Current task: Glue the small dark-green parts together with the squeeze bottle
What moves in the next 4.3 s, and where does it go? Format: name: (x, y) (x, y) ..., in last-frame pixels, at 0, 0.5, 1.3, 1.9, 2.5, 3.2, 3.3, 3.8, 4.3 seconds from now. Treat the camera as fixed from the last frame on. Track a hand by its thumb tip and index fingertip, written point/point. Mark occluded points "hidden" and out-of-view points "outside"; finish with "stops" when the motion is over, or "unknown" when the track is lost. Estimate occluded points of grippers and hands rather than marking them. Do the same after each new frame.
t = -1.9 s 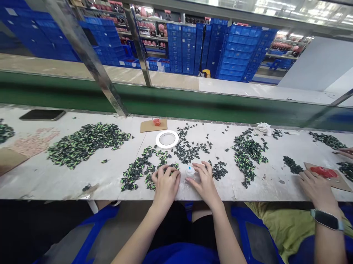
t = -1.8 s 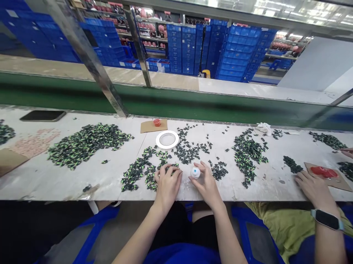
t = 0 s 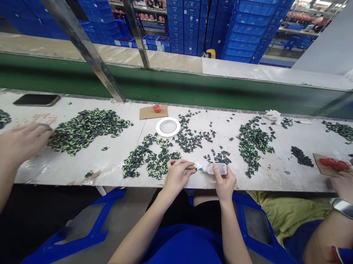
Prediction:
clear squeeze bottle with blue tip: (216, 169) (216, 170) (192, 155) stops
small green and black part: (196, 169) (196, 170) (194, 170) (192, 170) (197, 169) (199, 172) (199, 173) (200, 173) (202, 176)
tiny dark plastic piece: hidden hidden hidden hidden (201, 169) (200, 171) (201, 172) (202, 172) (203, 176)
left hand: (193, 171)/(195, 167) (193, 171)/(195, 168) (191, 171)/(193, 171) (190, 172)/(190, 172) (194, 171)/(196, 170) (195, 171)/(198, 173) (196, 171)/(199, 173) (199, 175)/(202, 174) (199, 178)/(203, 177)
right hand: (214, 166)/(215, 171) (214, 166)/(215, 171) (192, 161)/(199, 149) (207, 154)/(205, 155) (202, 169)/(198, 166) (202, 173)/(198, 171) (202, 174)/(198, 171) (206, 178)/(200, 173) (205, 179)/(204, 170)

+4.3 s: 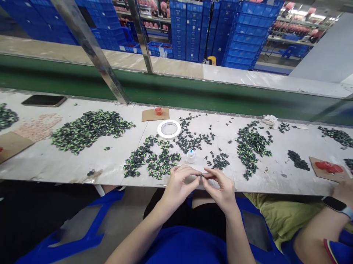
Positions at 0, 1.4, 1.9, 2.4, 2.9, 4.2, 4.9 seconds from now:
clear squeeze bottle with blue tip: (190, 155) (190, 155) (191, 156) (226, 172) (217, 173) (214, 173) (218, 173)
left hand: (198, 178)/(201, 177) (170, 160)/(172, 161) (175, 158)/(176, 158) (191, 170)/(191, 173) (192, 173)/(195, 169) stops
right hand: (203, 179)/(203, 170) (244, 158)/(248, 158) (187, 161)/(193, 153) (219, 172)/(223, 170) (215, 170)/(216, 177) (212, 170)/(214, 178) (217, 170)/(217, 176)

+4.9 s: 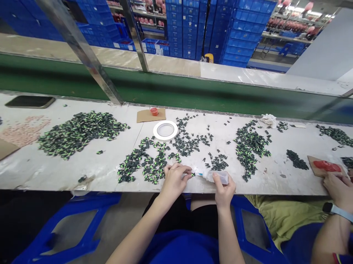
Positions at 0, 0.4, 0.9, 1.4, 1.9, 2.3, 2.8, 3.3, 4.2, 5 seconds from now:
clear squeeze bottle with blue tip: (217, 177) (208, 165) (189, 159) stops
small green and black part: (193, 175) (194, 176) (181, 178) (186, 176) (192, 174) (193, 177) (193, 181) (193, 187) (212, 178) hidden
tiny dark plastic piece: hidden hidden hidden (204, 158) (196, 174) (194, 176) (194, 180) (194, 186) (213, 177) hidden
left hand: (189, 175)/(191, 173) (191, 176)/(193, 176) (177, 179)/(179, 179) (182, 178)/(184, 177) (187, 175)/(191, 173) (188, 176)/(193, 175) (188, 178)/(194, 180) (188, 183)/(194, 185) (182, 186)/(184, 184) (175, 168)/(178, 170)
right hand: (215, 173)/(216, 179) (200, 167)/(211, 160) (206, 160)/(207, 156) (205, 159)/(205, 160) (200, 177)/(193, 173) (196, 179)/(194, 170) (193, 183)/(195, 174) (195, 188)/(194, 175) (216, 181)/(214, 174) (188, 164)/(192, 156)

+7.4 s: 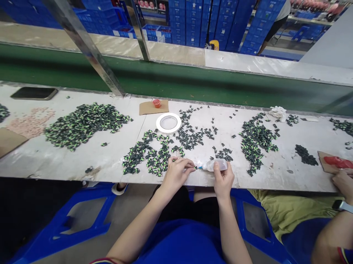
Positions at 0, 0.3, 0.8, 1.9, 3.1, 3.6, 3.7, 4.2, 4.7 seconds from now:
clear squeeze bottle with blue tip: (216, 166) (217, 165) (212, 158) (198, 158) stops
small green and black part: (196, 168) (196, 167) (193, 168) (195, 173) (206, 208) (199, 216) (197, 218) (186, 230) (179, 194)
tiny dark plastic piece: hidden hidden hidden (211, 164) (207, 208) (201, 216) (199, 218) (189, 230) (180, 193)
left hand: (194, 169)/(192, 168) (193, 168)/(193, 167) (188, 167)/(190, 168) (190, 174)/(193, 173) (198, 210)/(204, 212) unknown
right hand: (215, 162)/(216, 165) (216, 162)/(217, 166) (204, 163)/(218, 156) (213, 165)/(214, 166) (207, 210)/(203, 207) outside/(219, 257) outside/(211, 250) (190, 240)/(188, 234) (181, 196)/(183, 190)

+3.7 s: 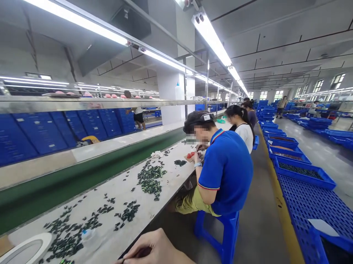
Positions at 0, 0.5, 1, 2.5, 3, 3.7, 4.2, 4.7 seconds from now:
clear squeeze bottle with blue tip: (89, 237) (89, 237) (89, 237) (89, 237) (120, 202) (114, 210) (112, 211) (111, 211)
small green and black part: (79, 254) (57, 263) (41, 259) hidden hidden hidden hidden hidden
tiny dark plastic piece: (81, 251) (60, 261) (43, 256) hidden hidden hidden hidden hidden
small green and black part: hidden hidden hidden hidden (83, 235) (93, 238) stops
right hand: outside/(118, 263) (64, 263)/outside (47, 258)/(49, 255) (90, 238)/(98, 215) (112, 214)/(122, 208) (110, 208)/(117, 213) stops

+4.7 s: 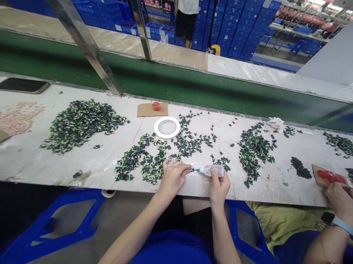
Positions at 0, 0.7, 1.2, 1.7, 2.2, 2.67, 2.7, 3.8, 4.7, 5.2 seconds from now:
clear squeeze bottle with blue tip: (213, 171) (213, 172) (210, 163) (197, 156) stops
small green and black part: (192, 170) (192, 170) (192, 171) (192, 172) (190, 174) (192, 167) (193, 166) (195, 172) (201, 184) hidden
tiny dark plastic piece: hidden hidden hidden hidden hidden (206, 161) (204, 163) (196, 171) (202, 183) hidden
left hand: (188, 168)/(191, 170) (188, 170)/(191, 171) (188, 172)/(192, 170) (189, 174)/(191, 173) (187, 176)/(189, 173) (190, 168)/(192, 166) (190, 168)/(192, 165) (192, 172)/(196, 171) (199, 186)/(202, 185) (180, 170)/(182, 166)
right hand: (213, 167)/(211, 170) (213, 167)/(211, 171) (203, 166)/(215, 164) (216, 160)/(219, 154) (223, 151)/(221, 151) (206, 165)/(207, 163) (204, 166)/(205, 164) (197, 175)/(195, 172) (203, 187)/(206, 184) (245, 167)/(246, 163)

